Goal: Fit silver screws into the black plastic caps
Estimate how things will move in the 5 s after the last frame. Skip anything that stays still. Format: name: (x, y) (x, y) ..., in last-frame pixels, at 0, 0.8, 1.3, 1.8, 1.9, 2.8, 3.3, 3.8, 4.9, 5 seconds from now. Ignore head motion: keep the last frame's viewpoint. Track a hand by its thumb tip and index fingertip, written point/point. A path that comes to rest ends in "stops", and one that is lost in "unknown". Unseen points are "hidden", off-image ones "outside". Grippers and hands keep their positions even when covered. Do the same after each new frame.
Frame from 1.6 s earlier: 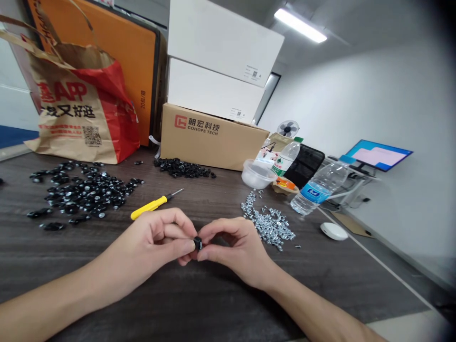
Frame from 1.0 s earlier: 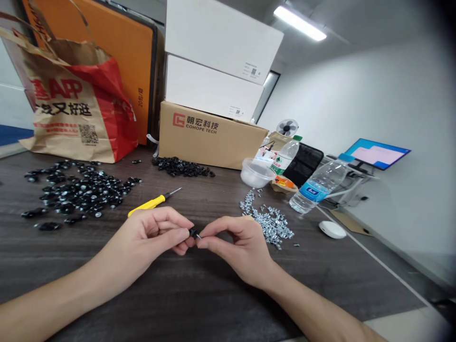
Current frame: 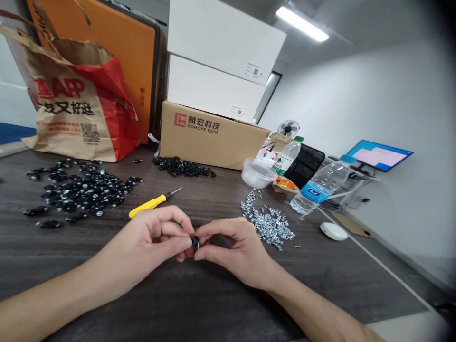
black plastic cap: (195, 242) (197, 249) (199, 255) (196, 241) (196, 238) (199, 240) (198, 239) (198, 247) (197, 251) (197, 245)
silver screw: (198, 246) (200, 251) (201, 259) (201, 243) (201, 240) (205, 240) (204, 240) hidden hidden hidden
left hand: (193, 241)/(191, 237) (196, 243)/(196, 248) (199, 248)/(197, 254) (198, 238)/(195, 237) (197, 236)/(196, 229) (194, 244)/(203, 238) (198, 246)/(202, 251) (198, 254)/(206, 256) (200, 257)/(204, 259) (200, 252)/(206, 256)
right hand: (191, 257)/(191, 246) (192, 259)/(193, 256) (195, 269)/(193, 262) (196, 246)/(202, 244) (195, 245)/(201, 241) (202, 245)/(202, 245) (203, 247)/(202, 243) (206, 251)/(207, 257) (205, 242)/(216, 268) (201, 245)/(211, 257)

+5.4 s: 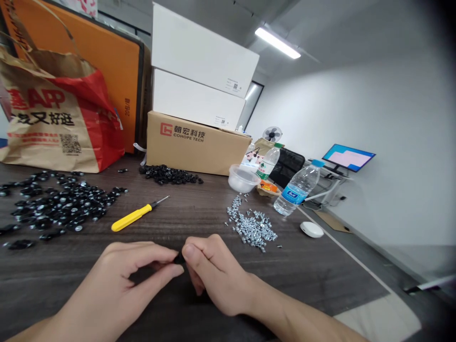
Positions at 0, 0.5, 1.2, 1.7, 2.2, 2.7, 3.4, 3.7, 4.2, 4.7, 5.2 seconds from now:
black plastic cap: (179, 258) (179, 255) (179, 252) (171, 260) (164, 265) (172, 257) (178, 243) (179, 244) (180, 249) (180, 256) (179, 240)
silver screw: hidden hidden (182, 252) (172, 260) (162, 268) (165, 256) hidden hidden hidden hidden hidden
left hand: (183, 264)/(185, 268) (182, 261)/(184, 267) (176, 257)/(182, 252) (175, 260)/(175, 263) (184, 249)/(181, 250) (180, 262)/(178, 259) (178, 242)/(181, 237) (179, 244)/(182, 239) (182, 249)/(186, 246) (183, 256)/(189, 253) (179, 242)/(181, 237)
right hand: (185, 246)/(198, 273) (183, 242)/(195, 280) (171, 260)/(183, 260) (226, 224)/(232, 225) (233, 222)/(230, 227) (217, 218)/(207, 221) (186, 246)/(185, 248) (184, 245)/(181, 250) (180, 253)/(183, 254) (179, 259)/(179, 264) (181, 244)/(179, 242)

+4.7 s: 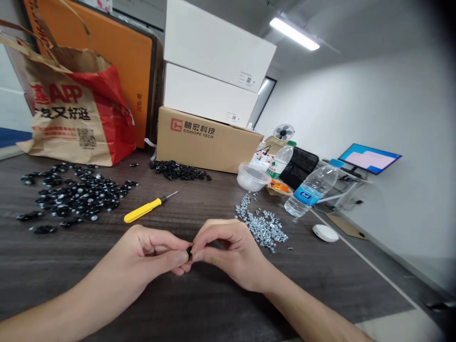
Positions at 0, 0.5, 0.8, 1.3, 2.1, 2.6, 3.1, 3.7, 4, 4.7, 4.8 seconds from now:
black plastic cap: (190, 252) (188, 235) (188, 238) (187, 239) (188, 242) (187, 243) (189, 245) (191, 246) (190, 251) (188, 246) (188, 245)
left hand: (192, 252)/(198, 250) (188, 238)/(191, 233) (188, 239)/(190, 233) (187, 244)/(191, 234) (184, 246)/(187, 230) (185, 245)/(189, 230) (189, 248)/(196, 247) (194, 250)/(185, 278) (192, 252)/(186, 275) (190, 249)/(187, 270) (191, 247)/(187, 270)
right hand: (189, 255)/(189, 259) (191, 240)/(189, 237) (190, 242)/(190, 240) (195, 245)/(191, 244) (194, 245)/(195, 255) (193, 248)/(194, 253) (195, 245)/(198, 263) (195, 247)/(198, 254) (198, 247)/(201, 264) (192, 235)/(203, 266) (191, 240)/(200, 259)

